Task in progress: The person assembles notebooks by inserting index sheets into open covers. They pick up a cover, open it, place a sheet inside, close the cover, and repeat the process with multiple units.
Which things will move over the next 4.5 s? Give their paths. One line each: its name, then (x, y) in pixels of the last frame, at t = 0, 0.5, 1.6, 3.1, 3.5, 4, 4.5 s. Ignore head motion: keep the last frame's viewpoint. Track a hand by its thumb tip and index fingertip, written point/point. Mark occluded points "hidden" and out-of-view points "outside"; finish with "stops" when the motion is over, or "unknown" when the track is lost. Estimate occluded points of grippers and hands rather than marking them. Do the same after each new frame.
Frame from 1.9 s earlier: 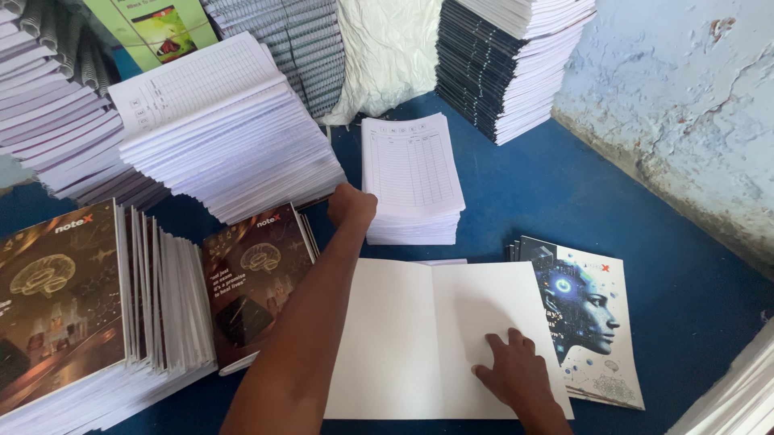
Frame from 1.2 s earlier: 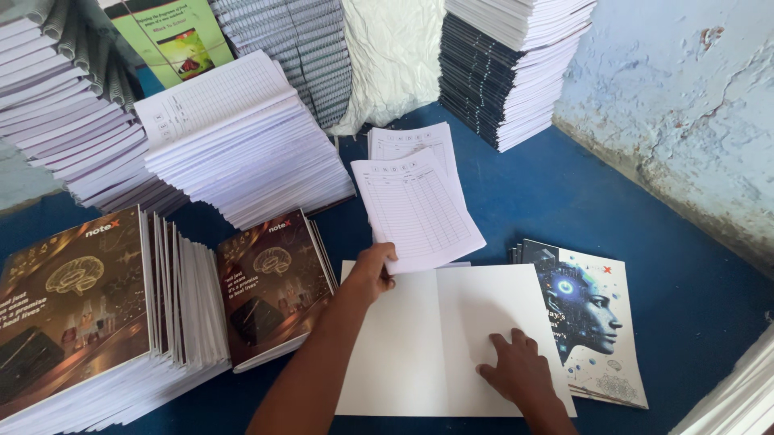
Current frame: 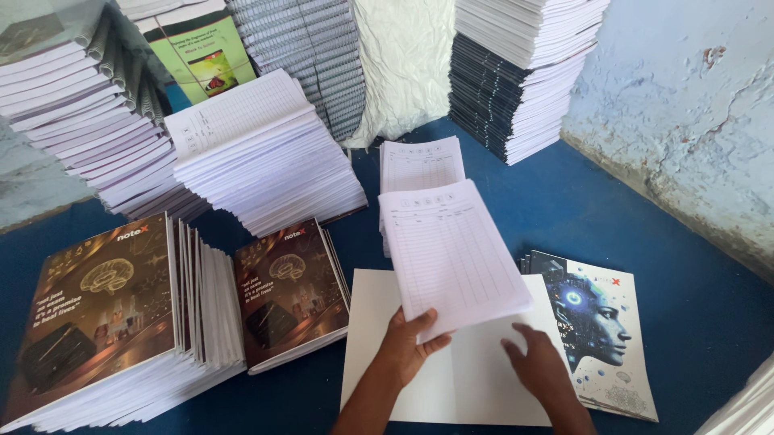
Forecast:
bundle of white index pages: (451, 256) (492, 303) (501, 313) (513, 326) (512, 327) (502, 332) (493, 332)
notebook cover with blue robot face: (450, 350) (450, 350) (450, 350) (450, 350) (443, 343) (437, 340) (434, 338)
left hand: (434, 309)/(434, 300) (456, 358)/(455, 345) (470, 371)/(457, 353) (365, 362)/(344, 342) (367, 345)/(356, 327) (363, 334)/(362, 317) (365, 327)/(364, 309)
right hand: (504, 340)/(516, 325) (566, 302)/(531, 314) (530, 334)/(536, 315) (539, 343)/(542, 332) (537, 343)/(541, 330) (525, 350)/(526, 332) (519, 348)/(520, 334)

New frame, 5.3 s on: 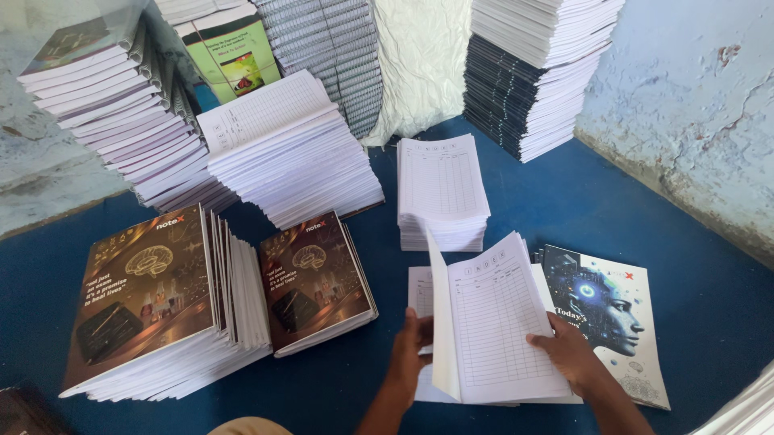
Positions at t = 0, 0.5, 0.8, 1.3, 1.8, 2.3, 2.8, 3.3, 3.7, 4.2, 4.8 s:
bundle of white index pages: (504, 323) (517, 313) hidden hidden hidden hidden hidden hidden hidden hidden hidden
notebook cover with blue robot face: (447, 321) (483, 316) (492, 316) (494, 315) (495, 316) (497, 323) (513, 336) (514, 337) (514, 336) stops
left hand: (410, 308)/(440, 321) (438, 322)/(456, 332) (441, 325)/(456, 335) (452, 328)/(464, 337) (466, 344)/(456, 335) (464, 364)/(461, 339) (472, 372)/(464, 343) (473, 375)/(464, 341) (475, 376)/(465, 341) (470, 360)/(465, 339) (452, 337)/(449, 328)
right hand: (530, 337)/(532, 324) (524, 337)/(521, 321) (517, 338)/(524, 322) (523, 335)/(518, 319) (516, 348)/(513, 330) (518, 344)/(517, 336) (551, 311)/(540, 342) (538, 343)/(543, 348) (539, 342)/(549, 336) (537, 349)/(548, 337) (539, 352)/(545, 336)

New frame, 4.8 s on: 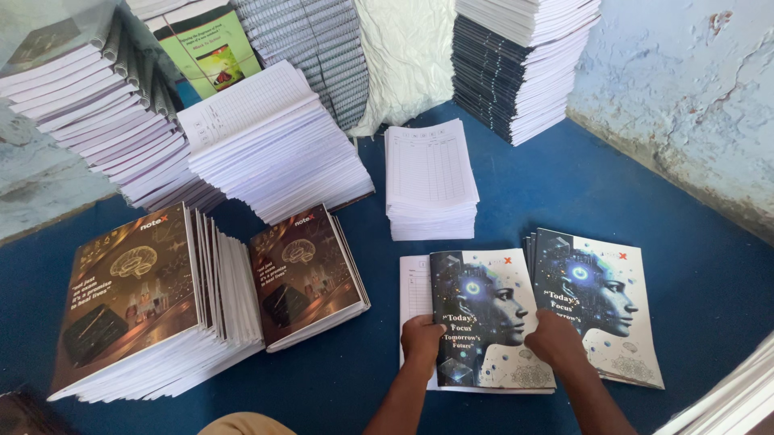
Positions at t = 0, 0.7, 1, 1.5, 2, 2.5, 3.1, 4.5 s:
notebook cover with blue robot face: (489, 319) (485, 319) (479, 316) (480, 312) (481, 306) (477, 298) (471, 303) (321, 270)
left hand: (443, 327)/(440, 319) (448, 326)/(450, 316) (440, 326)/(443, 314) (437, 323)/(440, 314) (419, 321)/(442, 332) (439, 342)/(447, 339) (461, 356)/(460, 353) (332, 322)/(334, 320)
right hand: (531, 339)/(538, 323) (520, 336)/(529, 330) (508, 321)/(527, 328) (505, 305)/(506, 307) (509, 304)/(508, 296) (511, 299)/(511, 292) (505, 303)/(503, 294) (482, 305)/(483, 313)

